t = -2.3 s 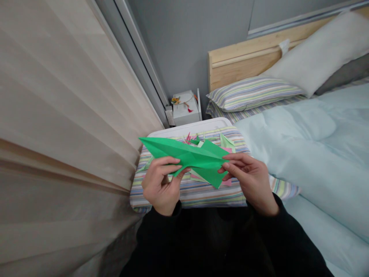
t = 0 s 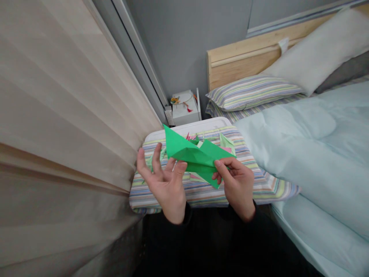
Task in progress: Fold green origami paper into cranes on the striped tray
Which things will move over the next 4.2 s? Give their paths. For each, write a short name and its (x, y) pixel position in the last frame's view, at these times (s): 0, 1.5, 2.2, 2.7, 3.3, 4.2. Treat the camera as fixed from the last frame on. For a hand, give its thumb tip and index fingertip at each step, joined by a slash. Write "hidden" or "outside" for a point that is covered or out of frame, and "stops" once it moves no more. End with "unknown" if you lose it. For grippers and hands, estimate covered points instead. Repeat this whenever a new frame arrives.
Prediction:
creased green origami paper: (189, 153) (180, 161) (180, 163) (174, 164) (165, 167) (162, 166)
left hand: (187, 161)/(149, 148) (203, 166)/(200, 174) (201, 166)/(197, 179) (195, 163)/(192, 177) (195, 165)/(191, 175) (198, 170)/(190, 172)
right hand: (214, 162)/(215, 168) (209, 170)/(212, 176) (208, 171)/(211, 176) (215, 169)/(218, 170) (211, 173)/(215, 168) (212, 175)/(213, 170)

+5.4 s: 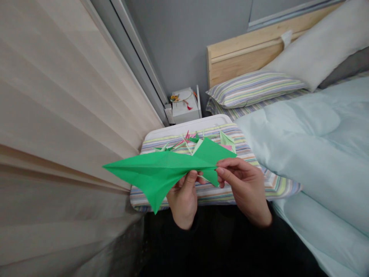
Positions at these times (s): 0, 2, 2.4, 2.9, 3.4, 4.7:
creased green origami paper: (161, 172) (166, 163) (167, 166) (173, 165) (176, 163) (171, 162)
left hand: (199, 170)/(193, 176) (205, 167)/(199, 166) (199, 165)/(194, 164) (198, 162)/(185, 155) (211, 174)/(198, 164) (199, 163)/(197, 168)
right hand: (216, 170)/(219, 168) (210, 170)/(212, 166) (212, 166)/(213, 169) (212, 172)/(208, 171) (213, 170)/(211, 173) (210, 169)/(216, 164)

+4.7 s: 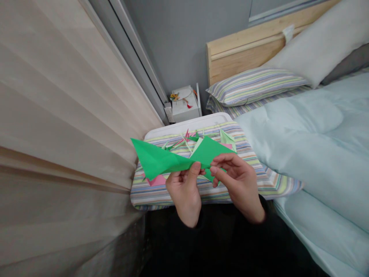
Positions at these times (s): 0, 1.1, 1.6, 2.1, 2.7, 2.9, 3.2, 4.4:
creased green origami paper: (170, 162) (161, 172) (161, 175) (163, 164) (164, 164) (165, 165) (165, 165) (196, 152)
left hand: (198, 162)/(196, 168) (205, 166)/(196, 166) unknown
right hand: (210, 169)/(216, 163) (210, 168)/(213, 165) (213, 170)/(216, 165) (210, 168)/(213, 166) (211, 165)/(213, 168) (212, 165)/(214, 168) (215, 163)/(217, 166) (225, 158)/(223, 162)

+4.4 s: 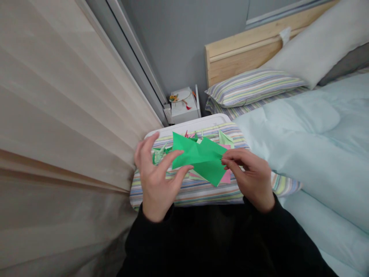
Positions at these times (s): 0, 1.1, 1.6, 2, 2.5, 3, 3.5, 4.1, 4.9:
creased green origami paper: (195, 153) (202, 170) (202, 171) (201, 173) (201, 176) (203, 178) (204, 181) stops
left hand: (192, 165)/(187, 155) (207, 169)/(200, 173) (208, 168)/(197, 165) (209, 173)/(197, 169) (210, 175)/(205, 171) (212, 178)/(207, 173) (214, 179)/(208, 172) (221, 176)/(211, 178) (220, 174)/(209, 177)
right hand: (224, 159)/(222, 163) (213, 162)/(219, 166) (211, 160)/(216, 162) (214, 162)/(219, 164) (216, 165)/(218, 164) (219, 159)/(222, 169) (217, 165)/(217, 167) (211, 166)/(219, 175) (218, 162)/(222, 163)

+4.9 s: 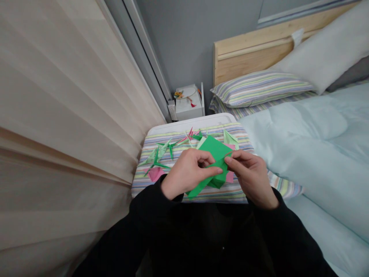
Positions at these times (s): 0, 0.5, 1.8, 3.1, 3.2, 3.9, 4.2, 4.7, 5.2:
creased green origami paper: (210, 178) (212, 180) (217, 189) (216, 193) (215, 194) (213, 191) (214, 189) (211, 183) (210, 183)
left hand: (226, 172)/(214, 174) (230, 176)/(214, 176) (233, 172)/(221, 172) (227, 161)/(220, 164) (226, 160)/(219, 164) (220, 160)/(216, 163) (218, 157)/(214, 160) (209, 150)/(206, 151) (216, 154)/(210, 155)
right hand: (224, 159)/(227, 161) (230, 152)/(232, 160) (222, 159)/(225, 162) (216, 163)/(220, 169) (215, 164)/(220, 171) (214, 166)/(218, 170) (214, 166)/(219, 169) (213, 173)/(220, 178) (212, 171)/(219, 177)

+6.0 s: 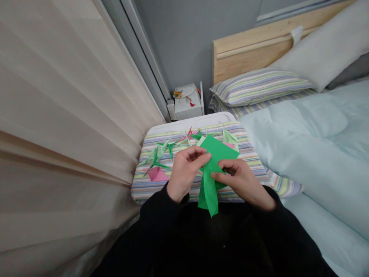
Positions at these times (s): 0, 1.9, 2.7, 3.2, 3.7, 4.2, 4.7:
creased green origami paper: (209, 185) (209, 177) (210, 165) (210, 171) (212, 167) (214, 164) (221, 158)
left hand: (214, 153)/(209, 155) (203, 144)/(201, 148) (200, 157)/(197, 158) (202, 155)/(199, 158) unknown
right hand: (210, 175)/(218, 181) (213, 169)/(225, 178) (223, 159)/(228, 165) (224, 157)/(228, 167) (221, 158)/(228, 164) (220, 164)/(227, 166) (220, 173)/(218, 176)

